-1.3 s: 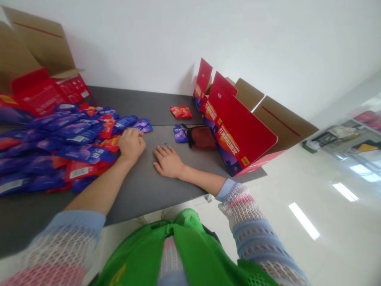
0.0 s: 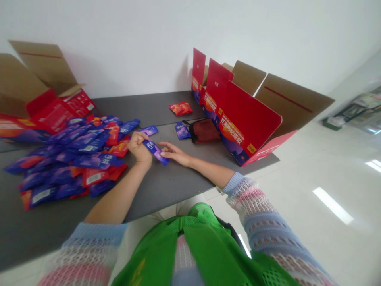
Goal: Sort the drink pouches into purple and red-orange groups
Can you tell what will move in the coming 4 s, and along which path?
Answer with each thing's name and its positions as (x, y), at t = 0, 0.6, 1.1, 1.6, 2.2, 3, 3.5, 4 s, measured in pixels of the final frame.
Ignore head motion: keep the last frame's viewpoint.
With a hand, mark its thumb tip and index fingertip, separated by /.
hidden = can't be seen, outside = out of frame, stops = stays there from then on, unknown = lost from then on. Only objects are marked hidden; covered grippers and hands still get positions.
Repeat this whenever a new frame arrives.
purple drink pouch: (155, 151) (176, 135) (166, 133) (166, 135) (167, 135) (167, 149) (169, 143) hidden
left hand: (143, 140)/(143, 145) (177, 148)/(174, 153) (168, 144)/(169, 146) (170, 145)/(170, 151) (168, 145)/(170, 147) (168, 150)/(165, 151) (166, 145)/(162, 146) unknown
right hand: (159, 154)/(156, 145) (176, 136)/(178, 137) (172, 144)/(172, 144) (174, 144)/(176, 142) (170, 149)/(173, 138) (171, 141)/(170, 141) (192, 123)/(185, 128) (188, 133)/(182, 128)

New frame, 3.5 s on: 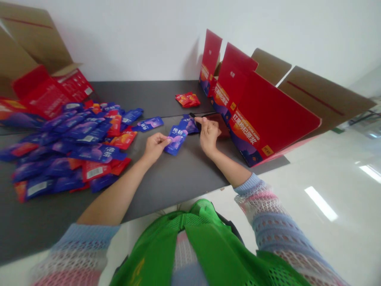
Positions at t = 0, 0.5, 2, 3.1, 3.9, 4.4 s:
purple drink pouch: (177, 138) hidden (184, 126) stops
purple drink pouch: (149, 125) (149, 125) (159, 134) (170, 132) (175, 130) (178, 131)
right hand: (203, 118)/(194, 122) (197, 129)/(191, 122) (175, 145)/(174, 135) (168, 145)/(175, 142) (179, 141)/(179, 141) (177, 142)/(179, 137)

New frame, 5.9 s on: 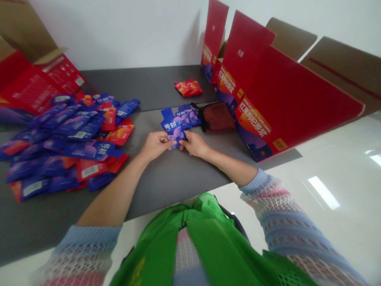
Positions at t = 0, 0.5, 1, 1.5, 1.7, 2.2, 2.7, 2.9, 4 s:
purple drink pouch: (174, 130) (171, 148) (173, 139) (172, 140) (173, 137) (169, 123) (177, 114) (177, 114) (183, 114)
left hand: (175, 143)/(168, 144) (171, 143)/(167, 147) (167, 138)/(163, 141) (165, 138)/(164, 140) (161, 133)/(159, 140) (161, 117)/(161, 122) (172, 112)/(167, 117) (174, 113)/(165, 118) (166, 112)/(163, 116)
right hand: (180, 143)/(179, 141) (169, 152)/(173, 151) (174, 140)/(176, 136) (172, 139)/(175, 129) (181, 132)/(180, 128) (181, 135)/(177, 133) (179, 144)/(173, 144) (178, 147)/(172, 146) (181, 141)/(175, 139)

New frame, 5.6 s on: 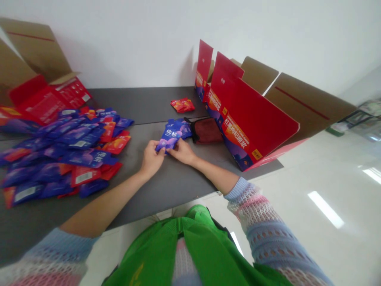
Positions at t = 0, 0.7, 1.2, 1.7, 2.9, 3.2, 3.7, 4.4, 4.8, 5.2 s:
purple drink pouch: (169, 138) (165, 146) (167, 156) (168, 159) (166, 139) (164, 136) (155, 135) (166, 130) (168, 130) (164, 129)
left hand: (164, 148)/(162, 144) (166, 151)/(165, 149) (167, 150)/(165, 152) (166, 150)/(161, 153) (165, 153)/(162, 150) (163, 149)/(163, 148) (153, 146)/(153, 145) (167, 135)/(160, 137) (165, 134)/(160, 138) (158, 139)/(159, 139)
right hand: (166, 150)/(171, 145) (166, 144)/(171, 154) (167, 144)/(177, 157) (164, 148)/(173, 153) (163, 147)/(169, 154) (167, 142)/(168, 151) (177, 148)/(172, 136) (178, 143)/(174, 141) (183, 147)/(173, 141) (180, 146)/(172, 141)

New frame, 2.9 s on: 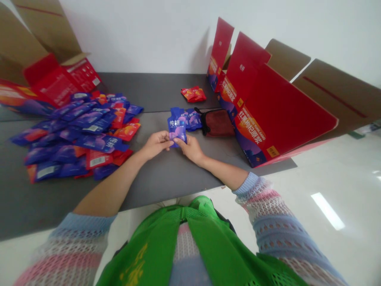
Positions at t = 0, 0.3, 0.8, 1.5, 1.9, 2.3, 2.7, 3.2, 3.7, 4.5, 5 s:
purple drink pouch: (177, 129) (175, 126) (165, 124) (176, 120) (178, 120) (173, 118) stops
red-orange drink pouch: (127, 132) (127, 132) (127, 132) (127, 132) (127, 132) (127, 132) (127, 132) (132, 128) (166, 132) (173, 140) (175, 140)
left hand: (175, 143)/(172, 140) (173, 139)/(172, 138) (163, 135)/(163, 134) (176, 125)/(169, 127) (175, 124)/(169, 128) (168, 128)/(169, 128) (155, 124)/(151, 122) (133, 134)/(134, 133) (160, 145)/(161, 146) (169, 145)/(158, 130) (165, 140)/(165, 146)
right hand: (173, 137)/(178, 144) (177, 133)/(178, 141) (186, 139)/(182, 126) (188, 134)/(184, 132) (193, 139)/(183, 131) (190, 138)/(182, 132) (187, 138)/(181, 133) (184, 141)/(178, 137) (179, 132)/(174, 135) (170, 143)/(171, 141) (172, 146)/(172, 142)

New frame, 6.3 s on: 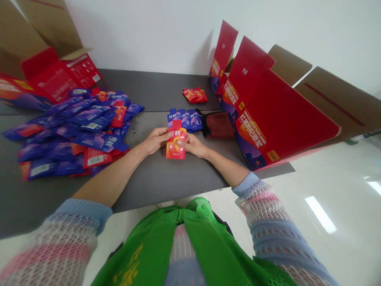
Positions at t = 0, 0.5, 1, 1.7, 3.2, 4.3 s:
red-orange drink pouch: (176, 142) (174, 146) (171, 150) (169, 151) (171, 135) (176, 121)
left hand: (174, 136)/(171, 139) (172, 136)/(172, 138) (169, 142)/(169, 142) (168, 142)/(168, 143) (165, 130)/(165, 132) (177, 140)/(173, 145)
right hand: (177, 143)/(175, 142) (178, 133)/(178, 145) (176, 141)/(182, 157) (175, 141)/(181, 154) (180, 132)/(179, 144) (176, 133)/(175, 136)

